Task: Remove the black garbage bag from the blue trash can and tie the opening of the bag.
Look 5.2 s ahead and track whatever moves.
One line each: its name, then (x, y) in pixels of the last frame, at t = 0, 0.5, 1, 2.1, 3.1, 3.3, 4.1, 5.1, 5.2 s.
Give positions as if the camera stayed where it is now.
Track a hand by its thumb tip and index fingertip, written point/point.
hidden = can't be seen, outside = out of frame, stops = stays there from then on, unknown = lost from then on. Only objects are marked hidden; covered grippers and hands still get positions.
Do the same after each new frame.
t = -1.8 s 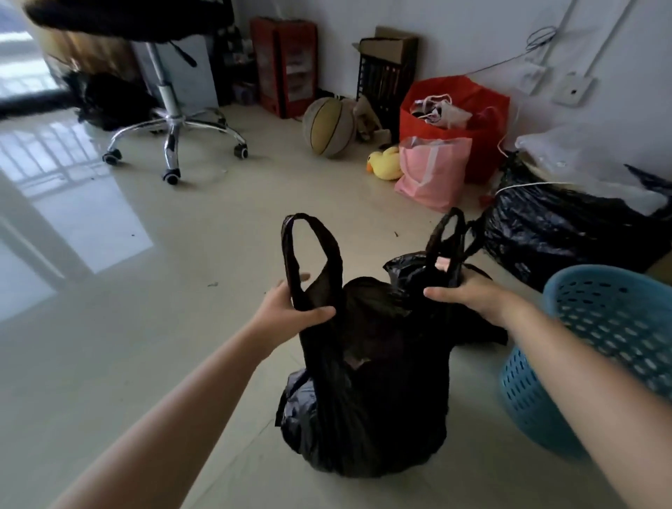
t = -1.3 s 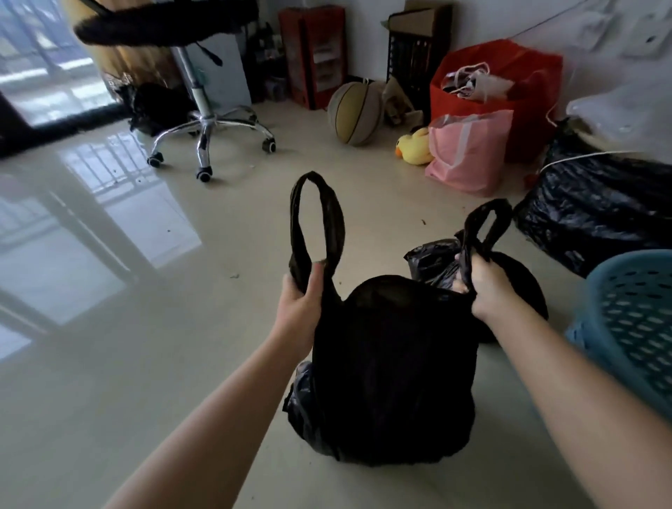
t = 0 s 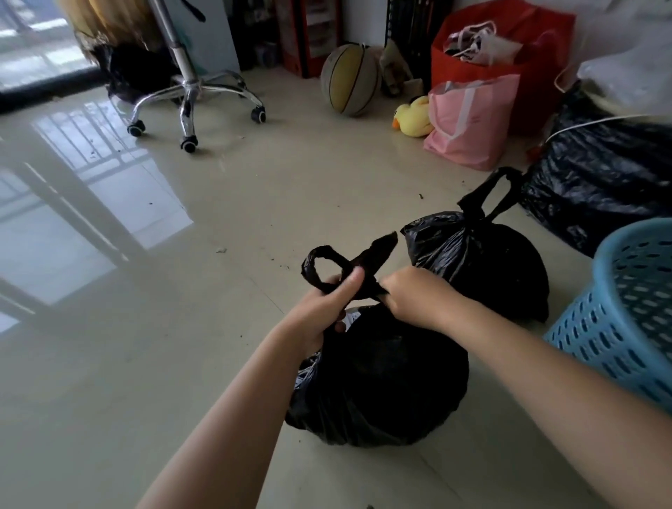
black garbage bag: (378, 378) (378, 370) (375, 389) (380, 378) (379, 380) (376, 383) (381, 383) (401, 406) (400, 412)
left hand: (359, 267)/(366, 288) (302, 264)/(325, 274) (335, 266)/(348, 298) (329, 291)/(321, 286) (291, 300)/(287, 335) (283, 313)/(272, 348) (316, 313)/(329, 316) (398, 329)/(422, 344) (394, 320)/(413, 340)
right hand: (371, 287)/(380, 294) (392, 307)/(385, 318) (359, 329)/(355, 334) (382, 307)/(371, 314) (438, 268)/(463, 285) (461, 273)/(485, 289) (415, 291)/(403, 309) (411, 306)/(408, 320) (416, 303)/(409, 322)

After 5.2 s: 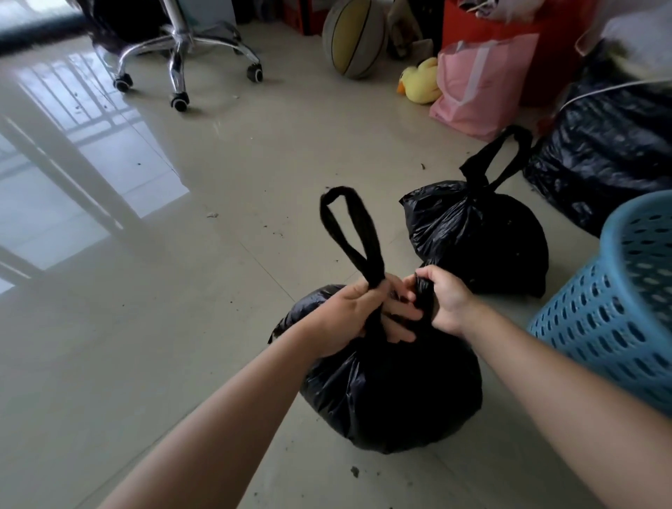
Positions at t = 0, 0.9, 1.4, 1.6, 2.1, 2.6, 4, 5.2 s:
black garbage bag: (388, 378) (379, 375) (383, 382) (381, 383) (371, 336) (387, 354) (385, 371) (390, 378)
left hand: (387, 286)/(406, 306) (372, 294)/(373, 318) (354, 299)/(369, 309) (352, 303)/(368, 310) (355, 301)/(350, 303) (369, 351)/(366, 354) (329, 295)/(339, 282) (356, 318)/(359, 313)
right hand: (411, 272)/(404, 290) (422, 278)/(394, 243) (404, 289)/(406, 297) (403, 282)/(405, 290) (397, 341)/(411, 362) (395, 335)/(365, 301) (371, 318)/(372, 329) (395, 361)/(419, 374)

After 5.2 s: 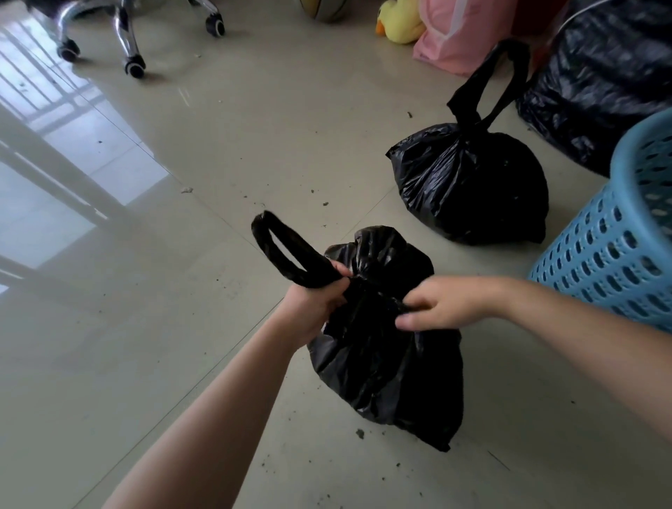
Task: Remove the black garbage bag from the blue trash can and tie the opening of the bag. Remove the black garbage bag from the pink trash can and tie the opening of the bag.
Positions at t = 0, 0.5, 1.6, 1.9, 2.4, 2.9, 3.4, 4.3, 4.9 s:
black garbage bag: (386, 341) (389, 352) (382, 347) (385, 352) (377, 289) (363, 257) (357, 263) hidden hidden
black garbage bag: (470, 184) (470, 184) (470, 184) (470, 184) (490, 183) (485, 177) (484, 179) hidden hidden
left hand: (346, 283)/(348, 277) (356, 271)/(357, 283) (316, 254)/(313, 280) (325, 204)/(308, 231) (370, 10)/(344, 44) (350, 79)/(330, 91) (311, 88)/(313, 98) unknown
right hand: (391, 323)/(417, 334) (386, 291)/(384, 287) (403, 302)/(405, 298) (423, 288)/(439, 294) (477, 87)/(455, 67) (491, 77)/(523, 31) (468, 21)/(468, 30) unknown

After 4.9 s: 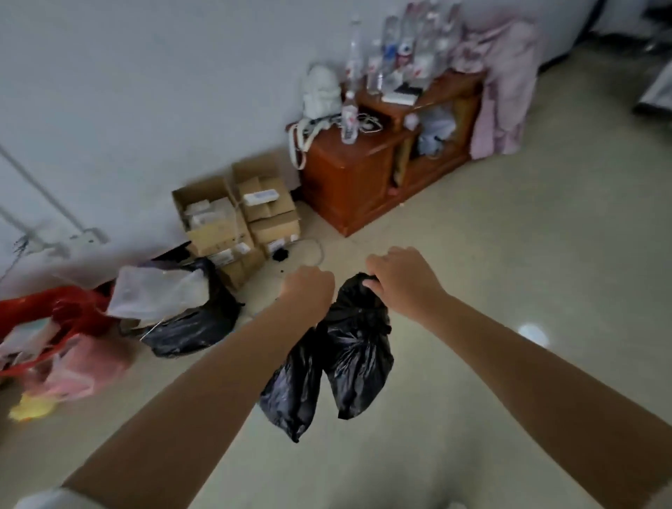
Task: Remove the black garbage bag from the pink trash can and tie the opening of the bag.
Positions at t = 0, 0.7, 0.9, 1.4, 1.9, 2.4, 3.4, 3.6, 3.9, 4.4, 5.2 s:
black garbage bag: (292, 386) (668, 350) outside outside outside outside outside outside outside outside outside
black garbage bag: (357, 352) outside outside outside outside outside outside outside outside outside outside
left hand: (315, 285)/(319, 282) outside outside outside outside outside outside outside outside outside outside
right hand: (358, 272)/(369, 266) outside outside outside outside outside outside outside outside outside outside

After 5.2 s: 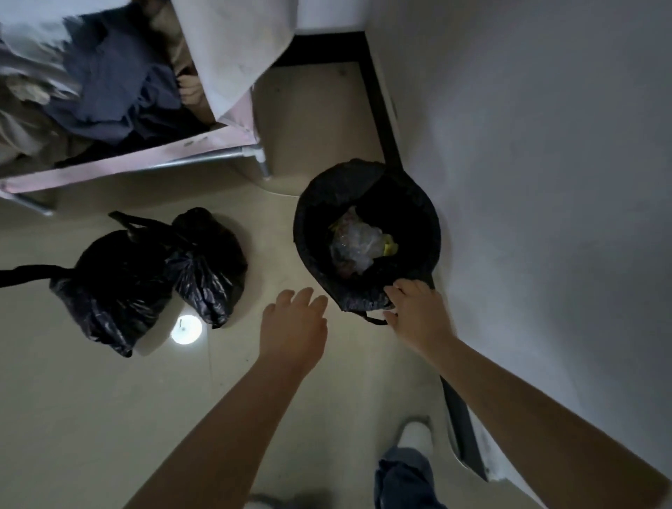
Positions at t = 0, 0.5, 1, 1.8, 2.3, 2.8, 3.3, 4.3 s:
black garbage bag: (368, 236) (368, 242) (372, 237) (370, 231) (382, 233) (381, 232) (377, 232) (169, 312)
left hand: (323, 312)/(325, 286) (329, 305)/(334, 286) (337, 259)/(333, 260) (314, 252)/(316, 243) (334, 235)/(338, 239) (329, 207)/(311, 203) (344, 168)/(354, 182) unknown
right hand: (382, 307)/(384, 280) (371, 295)/(370, 289) (382, 250)/(386, 251) (410, 239)/(400, 238) (430, 251)/(456, 265) (450, 235)/(461, 232) (461, 215)/(459, 227) unknown

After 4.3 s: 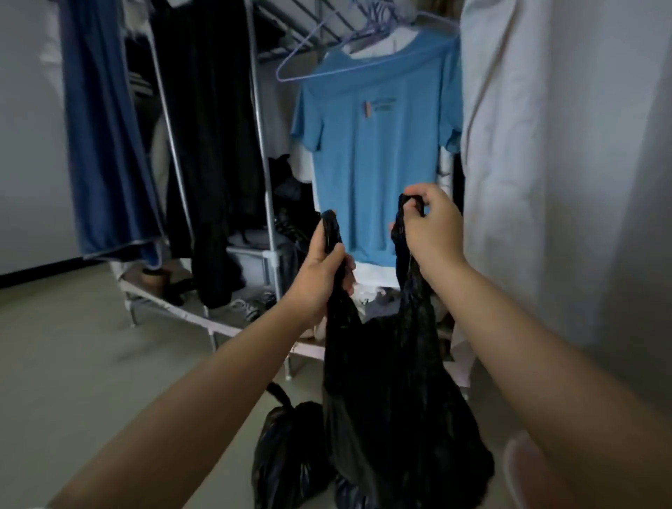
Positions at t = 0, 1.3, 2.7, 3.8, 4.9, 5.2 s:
black garbage bag: (404, 409) outside outside outside outside outside
left hand: (337, 246)/(336, 214) (179, 474)/(179, 471) outside outside outside outside
right hand: (411, 202)/(398, 192) (230, 443)/(224, 439) (236, 432)/(230, 442) outside (153, 497)/outside outside

